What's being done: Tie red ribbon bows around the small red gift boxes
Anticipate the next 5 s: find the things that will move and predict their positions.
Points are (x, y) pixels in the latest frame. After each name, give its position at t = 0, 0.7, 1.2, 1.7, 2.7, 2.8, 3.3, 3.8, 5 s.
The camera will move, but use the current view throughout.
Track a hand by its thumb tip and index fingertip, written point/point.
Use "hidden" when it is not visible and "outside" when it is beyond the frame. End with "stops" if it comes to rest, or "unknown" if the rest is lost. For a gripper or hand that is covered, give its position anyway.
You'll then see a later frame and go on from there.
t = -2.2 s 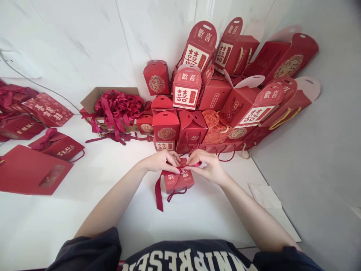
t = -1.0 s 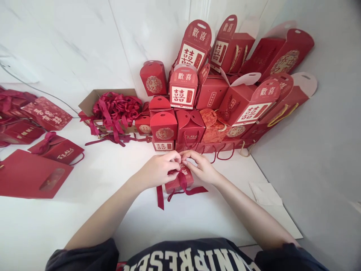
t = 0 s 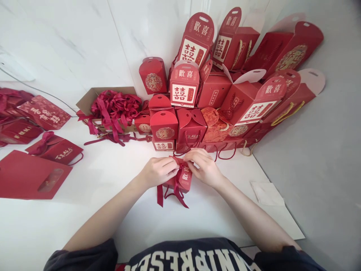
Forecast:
red satin ribbon: (179, 173) (180, 175) (181, 176) (182, 173) (187, 166) (190, 166) (191, 170) (181, 171) (177, 173)
left hand: (175, 167)/(176, 170) (178, 169)/(177, 171) (177, 168)/(175, 173) (178, 168)/(174, 174) (178, 170)/(179, 173) (179, 170)/(179, 173) (178, 170)/(181, 172) (178, 173)/(169, 173) (174, 188)/(181, 162)
right hand: (187, 163)/(182, 163) (188, 167)/(182, 161) (187, 166)/(183, 167) (191, 165)/(185, 159) (196, 164)/(196, 163) (200, 164)/(207, 167) (202, 156)/(200, 175) (193, 169)/(197, 178) (183, 174)/(199, 183)

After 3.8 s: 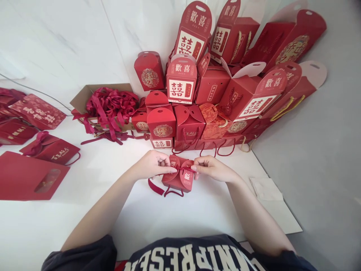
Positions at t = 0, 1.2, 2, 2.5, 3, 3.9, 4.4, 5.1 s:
left hand: (177, 171)/(168, 171) (172, 186)/(179, 160) (168, 166)/(165, 164) (162, 176)/(157, 179) (170, 165)/(170, 171) (177, 172)/(180, 166) (179, 175)/(181, 168) (177, 167)/(170, 166)
right hand: (192, 167)/(196, 175) (182, 171)/(198, 180) (191, 165)/(198, 172) (192, 166)/(200, 171) (190, 166)/(197, 170) (195, 170)/(194, 174) (179, 168)/(173, 167) (185, 160)/(184, 162)

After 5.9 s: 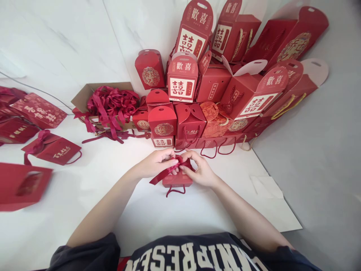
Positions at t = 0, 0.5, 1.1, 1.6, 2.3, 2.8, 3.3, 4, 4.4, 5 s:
left hand: (179, 161)/(175, 164) (179, 162)/(174, 164) (177, 169)/(179, 163) (175, 166)/(179, 162) (175, 166)/(176, 168) (173, 164)/(170, 164) (175, 163)/(168, 171) (163, 164)/(164, 162) (161, 168)/(168, 170) (160, 164)/(168, 165)
right hand: (182, 167)/(183, 164) (182, 165)/(179, 168) (182, 168)/(177, 168) (182, 167)/(177, 166) (183, 162)/(178, 158) (180, 164)/(179, 163) (181, 164)/(179, 164) (188, 160)/(188, 160) (181, 161)/(183, 160) (182, 160)/(184, 163)

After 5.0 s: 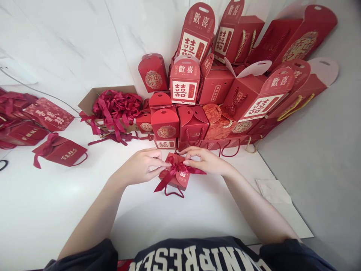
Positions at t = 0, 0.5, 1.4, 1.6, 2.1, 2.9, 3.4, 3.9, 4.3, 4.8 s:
left hand: (163, 167)/(171, 167) (162, 168)/(169, 168) (169, 165)/(167, 169) (171, 163)/(167, 171) (173, 166)/(164, 172) (176, 161)/(162, 167) (175, 161)/(160, 166) (176, 163)/(161, 170) (175, 164)/(161, 170) (173, 165)/(159, 168)
right hand: (185, 162)/(187, 166) (185, 161)/(188, 165) (186, 158)/(188, 160) (193, 161)/(193, 160) (198, 169)/(193, 163) (195, 180)/(189, 175) (198, 167)/(199, 166) (191, 160)/(188, 160) (188, 166)/(193, 172) (190, 164)/(196, 170)

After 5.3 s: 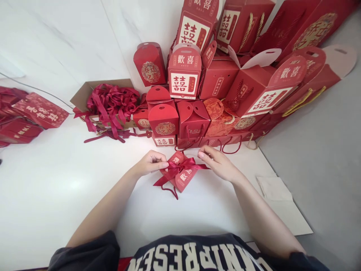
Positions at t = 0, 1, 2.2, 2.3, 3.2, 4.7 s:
left hand: (169, 164)/(165, 171) (175, 162)/(159, 165) (178, 180)/(165, 170) (178, 180)/(164, 170) (171, 164)/(156, 166) (173, 169)/(161, 162)
right hand: (198, 155)/(199, 160) (203, 179)/(213, 186) (191, 166)/(194, 167) (189, 163)/(194, 167) (187, 163)/(196, 166) (211, 163)/(207, 163)

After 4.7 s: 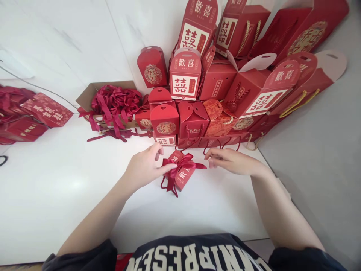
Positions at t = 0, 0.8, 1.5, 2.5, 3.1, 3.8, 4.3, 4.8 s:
small red gift box with cord handle: (180, 169) (181, 167) (184, 166) (185, 167) (185, 167) (184, 165) stops
left hand: (173, 166)/(162, 160) (168, 174)/(166, 180) (167, 165)/(160, 162) (187, 163)/(184, 162) (175, 162)/(167, 164) (174, 161)/(164, 164) (174, 157)/(165, 165) (174, 156)/(163, 163)
right hand: (210, 161)/(206, 162) (190, 158)/(197, 162) (189, 147)/(201, 156) (190, 156)/(200, 159) (190, 158)/(199, 162) (191, 158)/(200, 160) (197, 159)/(204, 167) (199, 160)/(200, 160)

